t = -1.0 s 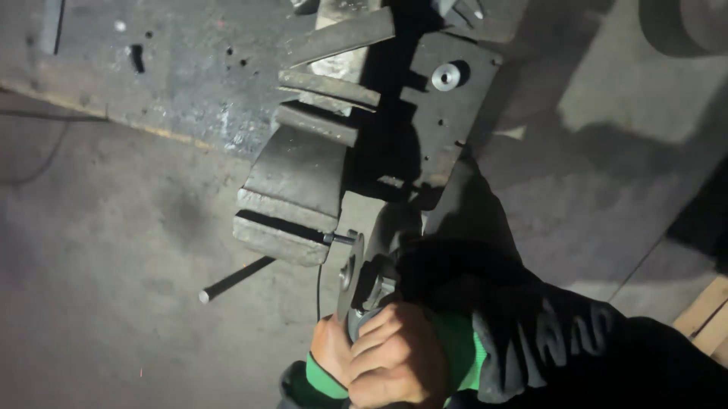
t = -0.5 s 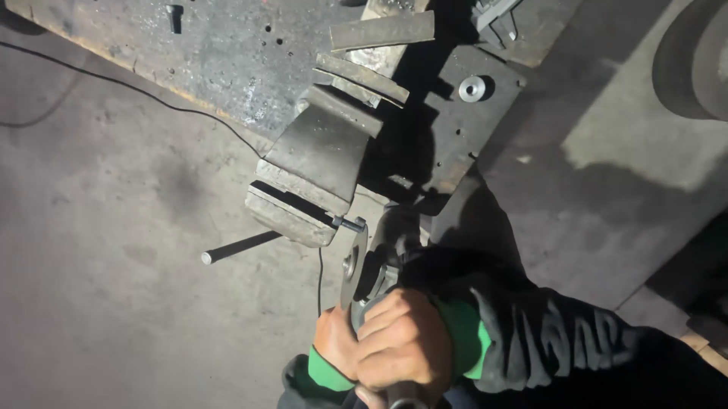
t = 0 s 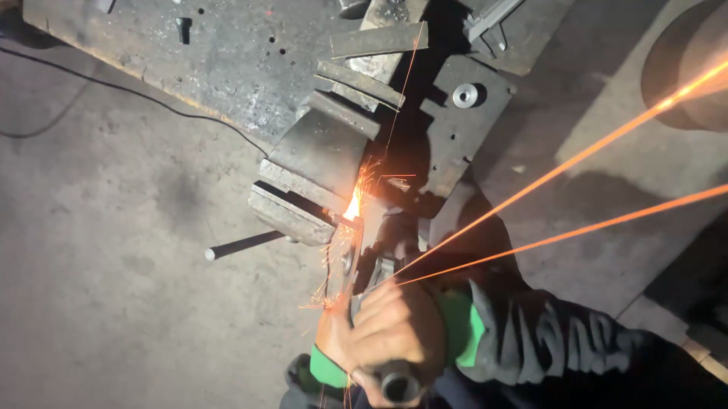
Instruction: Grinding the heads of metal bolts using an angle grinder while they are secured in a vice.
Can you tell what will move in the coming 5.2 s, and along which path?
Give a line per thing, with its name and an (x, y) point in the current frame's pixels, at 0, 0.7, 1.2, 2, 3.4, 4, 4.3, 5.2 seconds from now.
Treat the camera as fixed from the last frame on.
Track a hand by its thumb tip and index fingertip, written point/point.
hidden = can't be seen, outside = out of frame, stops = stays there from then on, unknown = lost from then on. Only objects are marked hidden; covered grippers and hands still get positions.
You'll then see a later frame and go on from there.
angle grinder with side handle: (371, 284) (367, 283) (351, 282) (343, 295) (339, 304) (344, 298) stops
left hand: (389, 327)/(374, 282) (392, 327)/(374, 297) (384, 317)/(355, 279) (383, 320)/(354, 273) (373, 342)/(351, 291) (384, 337)/(356, 286) (388, 334)/(359, 294) (386, 333)/(363, 292)
right hand: (368, 376)/(377, 364) (355, 383)/(368, 374) (342, 383)/(360, 361) (335, 378)/(356, 363) (319, 389)/(349, 380) (323, 376)/(351, 367) (323, 380)/(347, 370) (333, 378)/(359, 365)

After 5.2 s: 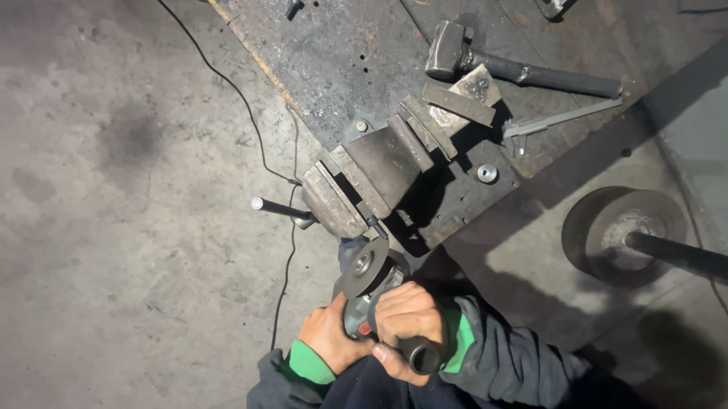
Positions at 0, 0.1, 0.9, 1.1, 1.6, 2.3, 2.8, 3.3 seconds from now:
angle grinder with side handle: (373, 292) (375, 292) (370, 289) (372, 289) (372, 290) (374, 289) (373, 291) (365, 309)
left hand: (373, 343)/(357, 300) (373, 343)/(356, 301) (375, 341)/(357, 300) (375, 340)/(356, 302) (375, 342)/(360, 296) (377, 341)/(360, 299) (377, 343)/(361, 299) (359, 352)/(341, 312)
right hand: (378, 350)/(404, 345) (380, 350)/(407, 346) (372, 347)/(398, 343) (371, 348)/(398, 344) (373, 348)/(399, 343) (375, 348)/(402, 344) (374, 352)/(400, 346) (355, 371)/(383, 365)

